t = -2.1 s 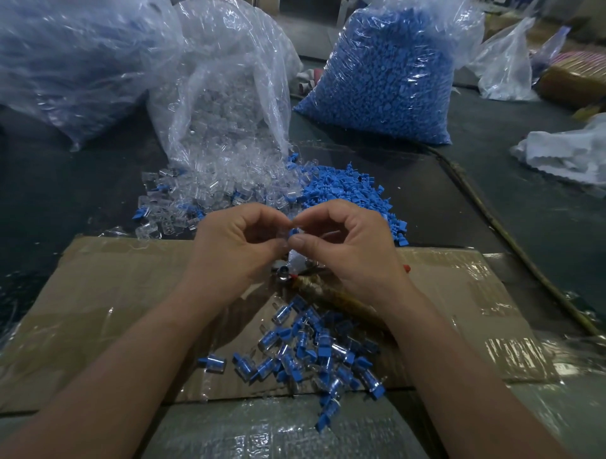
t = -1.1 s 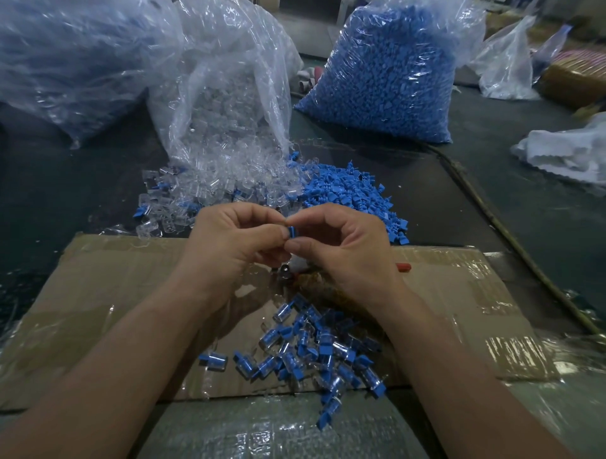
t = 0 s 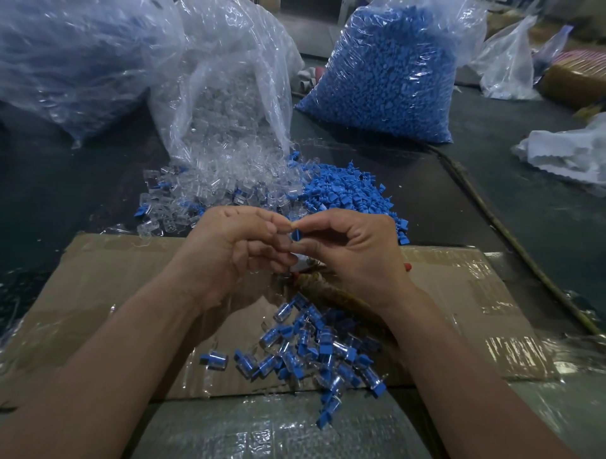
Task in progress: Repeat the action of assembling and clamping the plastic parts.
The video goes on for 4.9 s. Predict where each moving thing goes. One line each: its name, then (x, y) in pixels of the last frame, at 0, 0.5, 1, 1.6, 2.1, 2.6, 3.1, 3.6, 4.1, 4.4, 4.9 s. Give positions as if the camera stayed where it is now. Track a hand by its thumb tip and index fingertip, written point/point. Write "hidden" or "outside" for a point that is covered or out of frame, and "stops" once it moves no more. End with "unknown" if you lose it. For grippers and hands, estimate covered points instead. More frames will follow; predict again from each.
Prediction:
metal pliers with taped handle: (325, 288) (325, 288) (325, 288) (323, 268) (323, 250) (323, 222) (321, 223) (316, 230) (311, 232) (321, 228) (328, 265)
blue and clear plastic part: (295, 235) (295, 239) (280, 220) (281, 219) (268, 209) (264, 202) (266, 202) (264, 200) (261, 201) (267, 205) (320, 303)
left hand: (288, 245)/(296, 236) (292, 249)/(293, 239) (278, 230)/(274, 221) (278, 227)/(275, 219) (266, 219)/(266, 208) (262, 212)/(261, 203) (270, 211)/(267, 202) (266, 208)/(264, 201) (262, 208)/(263, 202) (261, 210)/(262, 202) (316, 300)/(322, 294)
right hand: (290, 243)/(288, 214) (289, 247)/(286, 222) (332, 300)/(322, 255) (327, 301)/(321, 235) (329, 253)/(328, 240) (321, 240)/(326, 216) (316, 243)/(321, 219) (305, 245)/(318, 235) (305, 246)/(316, 239) (323, 247)/(322, 232) (316, 285)/(326, 248)

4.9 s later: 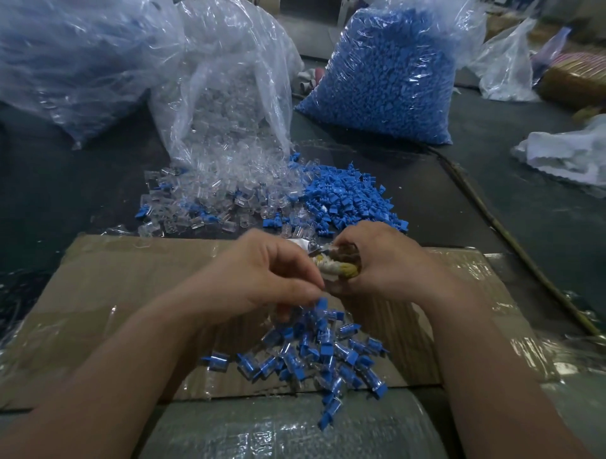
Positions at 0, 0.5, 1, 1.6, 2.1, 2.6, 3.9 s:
clear plastic housing: hidden hidden hidden (265, 223) (282, 231) (279, 229) (293, 233)
small blue plastic insert: hidden hidden hidden hidden (325, 219) (313, 230) (301, 232)
left hand: (317, 301)/(323, 295) (263, 224)/(270, 211) (246, 221)/(259, 209) (275, 227)/(272, 217) (284, 242)/(288, 218) (274, 235)/(276, 229) (300, 249)/(304, 228)
right hand: (316, 286)/(326, 249) (318, 300)/(323, 248) (334, 226)/(331, 224) (326, 233)/(319, 226) (321, 223)/(325, 217) (304, 232)/(312, 226) (294, 237)/(305, 234)

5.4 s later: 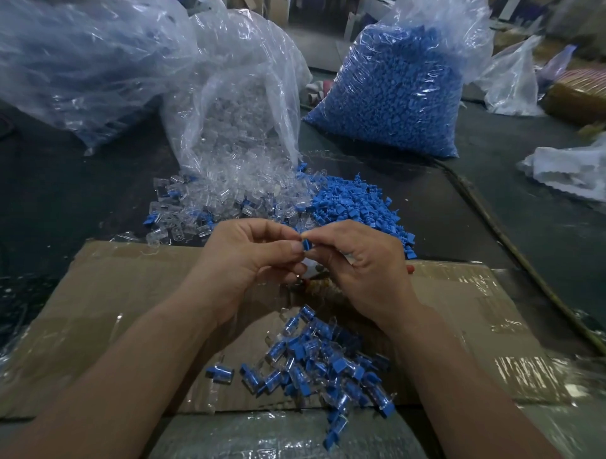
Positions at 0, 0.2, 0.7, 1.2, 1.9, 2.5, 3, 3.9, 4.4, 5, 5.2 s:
metal pliers with taped handle: (322, 283) (322, 283) (322, 283) (322, 283) (337, 286) (346, 237) (332, 244) (328, 250) (334, 247) (334, 280) (339, 288)
clear plastic housing: (301, 245) (304, 244) (302, 247) (290, 236) (281, 230) (277, 224) (280, 221) (280, 220) (273, 218) (340, 334) hidden
small blue plastic insert: (307, 244) (308, 243) (307, 246) (293, 235) (283, 227) (277, 221) (278, 218) (276, 218) (273, 215) (344, 334) hidden
left hand: (303, 258)/(303, 246) (304, 261)/(303, 244) (305, 257)/(305, 245) (291, 242)/(290, 237) (280, 237)/(278, 229) (275, 230)/(274, 223) (276, 224)/(275, 219) (273, 228)/(277, 222) (268, 222)/(269, 216) (346, 337)/(345, 333) (323, 279)/(326, 281)
right hand: (308, 245)/(301, 229) (310, 244)/(305, 226) (311, 242)/(305, 227) (312, 254)/(313, 232) (337, 302)/(329, 258) (335, 249)/(346, 242) (319, 253)/(328, 245) (314, 263)/(324, 252) (323, 259)/(326, 246) (317, 308)/(323, 265) (318, 317)/(322, 265)

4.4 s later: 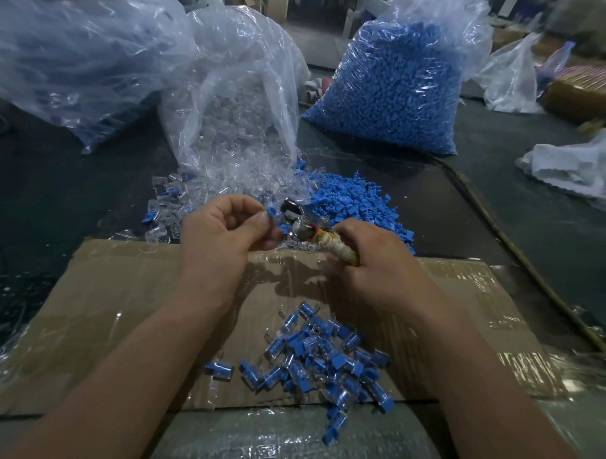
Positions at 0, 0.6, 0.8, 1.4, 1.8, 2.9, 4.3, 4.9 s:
metal pliers with taped handle: (333, 243) (332, 277) (338, 284) (332, 291) stops
clear plastic housing: (272, 215) (339, 330) hidden hidden hidden hidden hidden hidden
small blue plastic insert: (272, 212) (343, 330) hidden hidden hidden hidden hidden hidden
clear plastic housing: hidden hidden hidden hidden (256, 217) (279, 237) (294, 236) (299, 239)
left hand: (267, 219)/(268, 213) (344, 333)/(344, 329) (322, 275)/(325, 277) (249, 233)/(254, 220) (258, 220)/(260, 199) (275, 233)/(280, 229) (295, 239)/(301, 231) (308, 245)/(306, 234)
right hand: (322, 256)/(325, 244) (316, 305)/(322, 262) (317, 314)/(321, 262) (322, 269)/(323, 256) (333, 237)/(325, 209) (341, 243)/(334, 233) (300, 241)/(301, 237) (292, 247)/(300, 231)

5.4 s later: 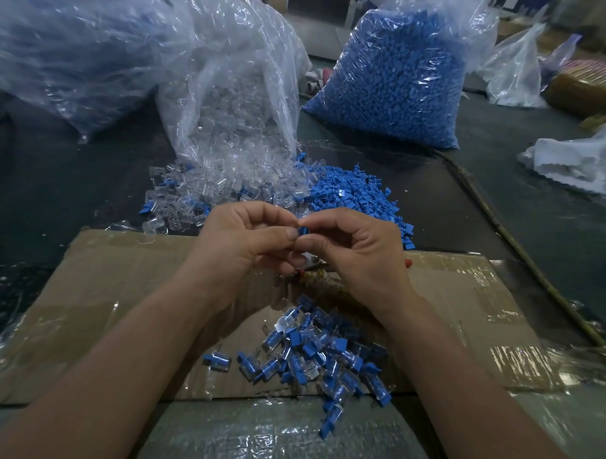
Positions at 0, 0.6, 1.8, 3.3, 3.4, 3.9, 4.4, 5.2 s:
metal pliers with taped handle: (328, 286) (328, 286) (328, 286) (341, 233) (339, 232) (329, 235) stops
clear plastic housing: (298, 231) (297, 236) (297, 236) (271, 207) (273, 209) (278, 207) stops
small blue plastic insert: (303, 231) (302, 235) (302, 236) (272, 205) stops
left hand: (299, 241)/(298, 230) (301, 244)/(299, 232) (301, 244)/(299, 234) (270, 214)/(269, 205) (272, 215)/(271, 206) (271, 213)/(272, 205) (276, 213)/(278, 208) (272, 213)/(273, 208)
right hand: (294, 241)/(295, 210) (298, 244)/(297, 210) (297, 247)/(296, 211) (331, 243)/(346, 234) (322, 241)/(341, 232) (310, 246)/(327, 236) (311, 246)/(326, 237) (315, 250)/(322, 235)

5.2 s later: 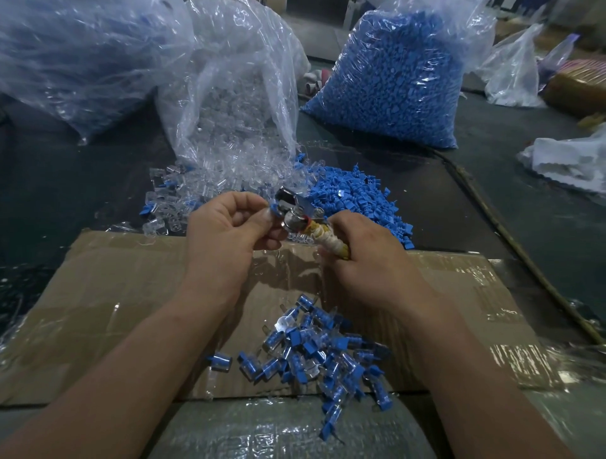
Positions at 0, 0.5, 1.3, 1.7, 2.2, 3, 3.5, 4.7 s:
metal pliers with taped handle: (326, 237) (335, 261) (331, 284) stops
clear plastic housing: (277, 208) (312, 267) hidden hidden hidden hidden hidden hidden
small blue plastic insert: (274, 206) (315, 269) hidden hidden hidden hidden hidden hidden
left hand: (271, 214)/(272, 208) (308, 275)/(313, 270) (265, 223)/(274, 196) (278, 230)/(286, 205) (276, 233)/(276, 187) (272, 223)/(273, 216) (307, 243)/(316, 229) (299, 236)/(306, 219)
right hand: (315, 250)/(321, 235) (317, 284)/(330, 256) (329, 246)/(332, 239) (333, 240)/(335, 238) (332, 243)/(333, 240) (330, 241)/(332, 237) (296, 240)/(300, 235) (291, 238)/(303, 225)

